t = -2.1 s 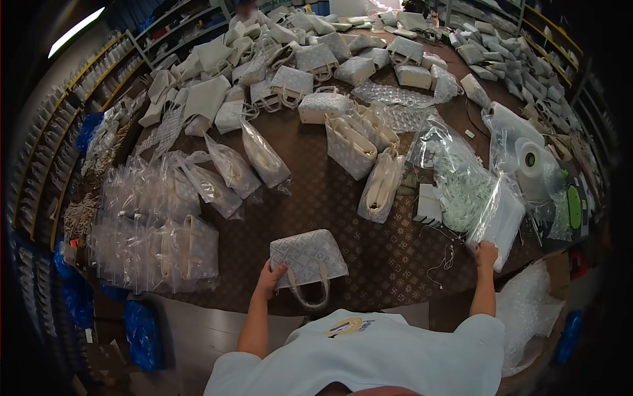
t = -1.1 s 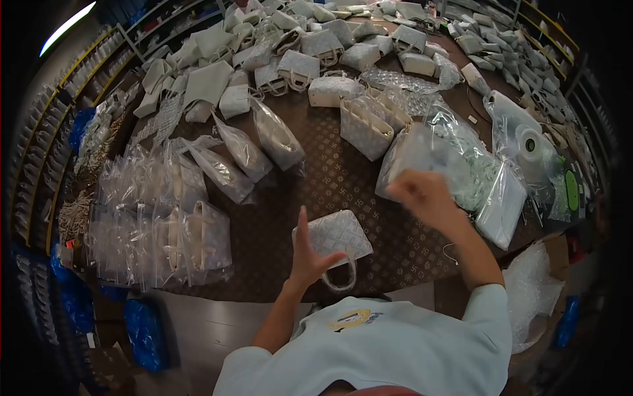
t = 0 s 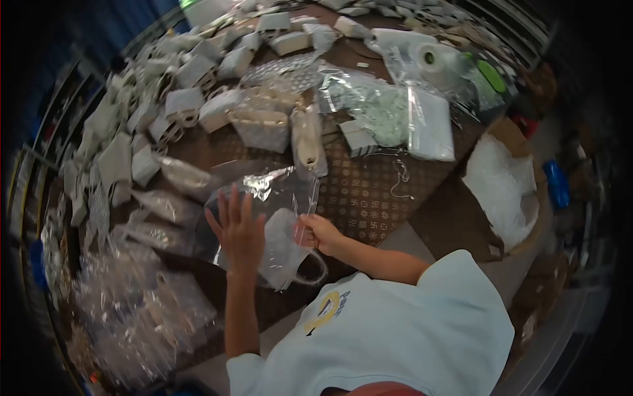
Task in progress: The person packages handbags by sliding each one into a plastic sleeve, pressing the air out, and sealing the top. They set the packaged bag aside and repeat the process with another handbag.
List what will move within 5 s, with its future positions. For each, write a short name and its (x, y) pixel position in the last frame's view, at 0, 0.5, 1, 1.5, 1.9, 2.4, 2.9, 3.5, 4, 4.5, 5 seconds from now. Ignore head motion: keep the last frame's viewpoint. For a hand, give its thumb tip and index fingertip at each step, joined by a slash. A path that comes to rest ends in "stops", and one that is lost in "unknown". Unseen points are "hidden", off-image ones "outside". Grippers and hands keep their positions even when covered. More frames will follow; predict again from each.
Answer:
clear plastic sleeve: (265, 216) (287, 230) (266, 237) (267, 237) (269, 233) (264, 236) (267, 236) (259, 221) (223, 197) (247, 220) (255, 231)
left hand: (259, 216)/(247, 194) (273, 236)/(257, 222) (284, 257)/(279, 252) (288, 254)/(283, 248) (290, 255)/(286, 246) (279, 255)/(278, 250) (276, 250)/(275, 249) (230, 274)/(228, 278) (227, 253)/(225, 251) (245, 266)/(249, 259) (259, 272)/(258, 268)
right hand: (302, 214)/(298, 221) (305, 240)/(309, 247) (281, 244)/(290, 252) (289, 244)/(289, 249) (292, 243)/(291, 246) (283, 246)/(283, 250) (288, 243)/(287, 237) (302, 189)/(305, 186) (280, 181)/(275, 180) (295, 199)/(293, 207) (306, 220)/(297, 210)

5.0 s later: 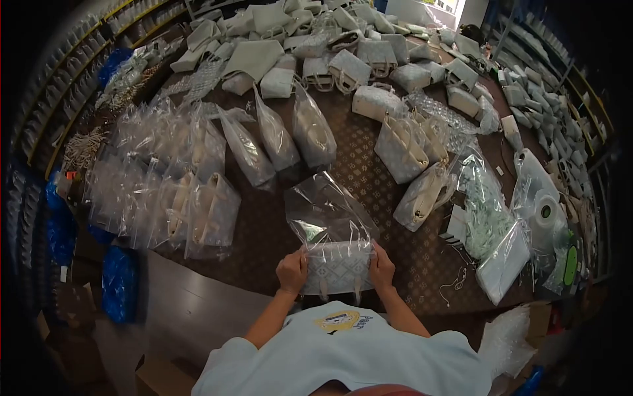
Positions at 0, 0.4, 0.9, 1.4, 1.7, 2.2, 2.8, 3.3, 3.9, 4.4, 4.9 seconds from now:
white patterned handbag: (337, 267) (337, 269) (341, 273) (319, 284) (320, 279) (332, 281) (343, 274) (338, 264) (333, 269) (328, 275) (313, 286)
clear plastic sleeve: (331, 223) (334, 228) (342, 245) (328, 244) (330, 240) (330, 250) (327, 252) (312, 247) (340, 258) (332, 263) (321, 274)
left hand: (303, 254)/(303, 250) (298, 247)/(301, 246) (271, 247)/(281, 241) (260, 242)/(262, 231) (294, 256)/(299, 239) (264, 249)/(265, 248) (265, 253)/(262, 245) (391, 247)/(389, 246) (306, 237)/(303, 240) (307, 252)/(290, 228) (318, 263)/(320, 243)
right hand: (375, 252)/(376, 238) (375, 254)/(371, 251) (409, 228)/(404, 238) (402, 233)/(410, 233) (383, 245)/(382, 237) (397, 247)/(397, 236) (393, 245)/(397, 242) (399, 250)/(402, 247) (404, 258)/(407, 257) (354, 231)/(346, 235) (325, 264)/(327, 261)

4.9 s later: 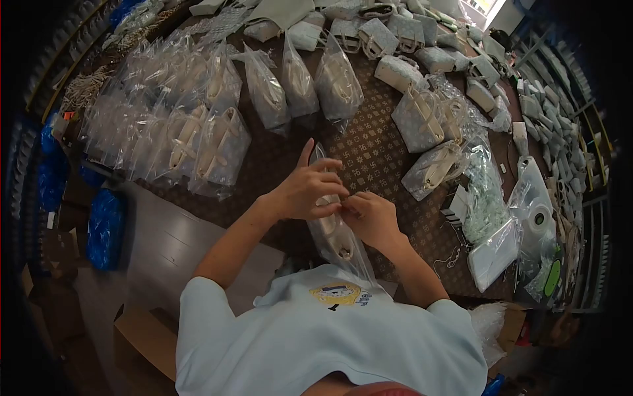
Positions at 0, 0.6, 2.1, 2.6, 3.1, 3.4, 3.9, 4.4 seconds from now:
white patterned handbag: (333, 228) (328, 227) (367, 85) stops
clear plastic sleeve: (333, 222) (331, 226) (367, 82) stops
white patterned handbag: (416, 122) (416, 122) (414, 122) (333, 199) (339, 211) (336, 211) (341, 211) (341, 211)
clear plastic sleeve: hidden hidden hidden hidden (497, 255) (496, 254) (477, 249) (346, 176)
left hand: (338, 206)/(343, 186) (284, 179)/(281, 179) (287, 213)/(287, 201) (294, 176)/(307, 186) (316, 209)/(313, 192) (309, 207)/(303, 195) (359, 207)/(361, 197) (335, 190)/(355, 181)
right hand: (344, 209)/(346, 206) (348, 221)/(353, 220) (424, 110)/(430, 113) (335, 245)/(331, 238) (475, 265)/(482, 269) (480, 262)/(480, 269) (449, 226)/(450, 226) (362, 242)/(355, 234)

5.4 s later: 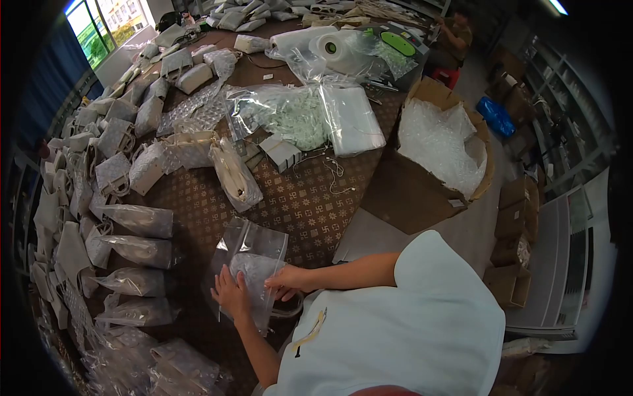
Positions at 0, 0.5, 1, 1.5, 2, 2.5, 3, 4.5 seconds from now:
white patterned handbag: (253, 284) (253, 284) (253, 284) (253, 284) (253, 284) (253, 284) (253, 284) (238, 277)
clear plastic sleeve: (247, 269) (241, 273) (231, 285) (237, 282) (229, 287) (226, 288) (167, 284) (219, 273)
left hand: (240, 273)/(225, 267) (265, 290)/(244, 276) (263, 303)/(252, 297) (263, 292)/(264, 290) (233, 299)/(231, 297) (229, 334)/(227, 333) (193, 331)/(187, 324) (229, 319)/(232, 316)
right hand: (265, 283)/(266, 289) (256, 274)/(265, 282) (256, 280)/(265, 286) (263, 283)/(270, 287) (287, 302)/(289, 291) (258, 245)/(257, 241) (217, 229)/(214, 230) (245, 233)/(243, 234)

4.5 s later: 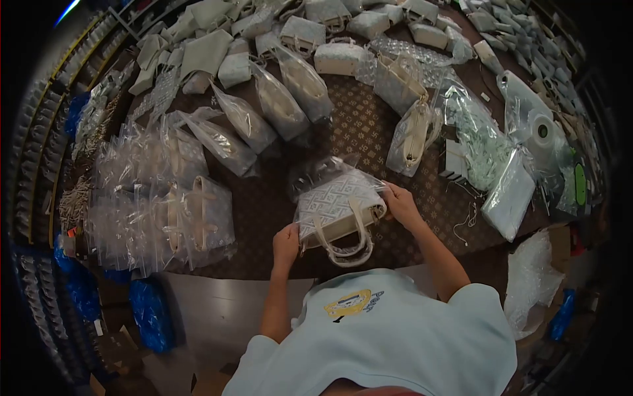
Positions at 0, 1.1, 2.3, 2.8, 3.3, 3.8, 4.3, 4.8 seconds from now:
white patterned handbag: (339, 208) (327, 234) (328, 235) (305, 235) (346, 230) (344, 235) (340, 237) (346, 237)
clear plastic sleeve: (333, 190) (332, 222) (320, 227) (301, 231) (335, 227) (340, 232) (340, 234) (347, 233)
left hand: (294, 226)/(296, 225) (274, 246)/(273, 243) (330, 233)/(318, 211) (373, 213)/(371, 214) (343, 218)/(341, 220) (322, 225)/(320, 229) (303, 224)/(303, 226) (278, 224)/(257, 203)
right hand: (384, 188)/(379, 185) (398, 210)/(397, 204) (379, 207)/(382, 203) (382, 214)/(384, 210) (387, 214)/(389, 211) (395, 227)/(395, 224) (362, 231)/(364, 228) (374, 179)/(360, 175)

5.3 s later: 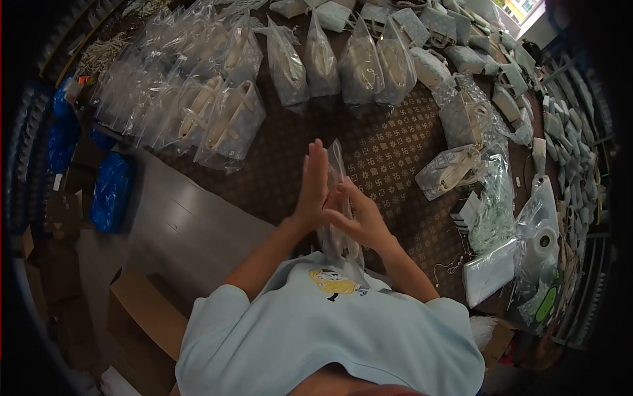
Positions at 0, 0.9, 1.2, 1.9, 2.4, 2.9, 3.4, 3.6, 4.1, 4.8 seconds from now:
white patterned handbag: (340, 233) (335, 205) (325, 142) (313, 125) stops
clear plastic sleeve: (340, 220) (339, 201) (326, 136) (313, 118) stops
white patterned handbag: (448, 171) (448, 171) (448, 171) (431, 172) (371, 208) (373, 202) (369, 203) (366, 207) (367, 207) (379, 212)
clear plastic sleeve: hidden hidden hidden hidden (496, 274) (501, 272) (498, 271) (499, 271) (492, 275) (406, 168)
left hand: (334, 181)/(312, 144) (241, 125)/(238, 124) (304, 209)/(289, 157) (336, 183)/(343, 174) (341, 207)/(351, 196) (342, 214)/(346, 192) (330, 213)/(334, 193) (330, 218)/(332, 198) (331, 219)/(333, 198) (345, 176)/(344, 169)
right hand: (334, 209)/(336, 173) (353, 189)/(354, 192) (336, 113)/(330, 115) (429, 203)/(445, 193) (471, 276)/(475, 283) (484, 272)/(482, 275) (492, 275)/(484, 275) (490, 270)/(487, 272) (471, 277)/(469, 278) (403, 221)/(403, 212)

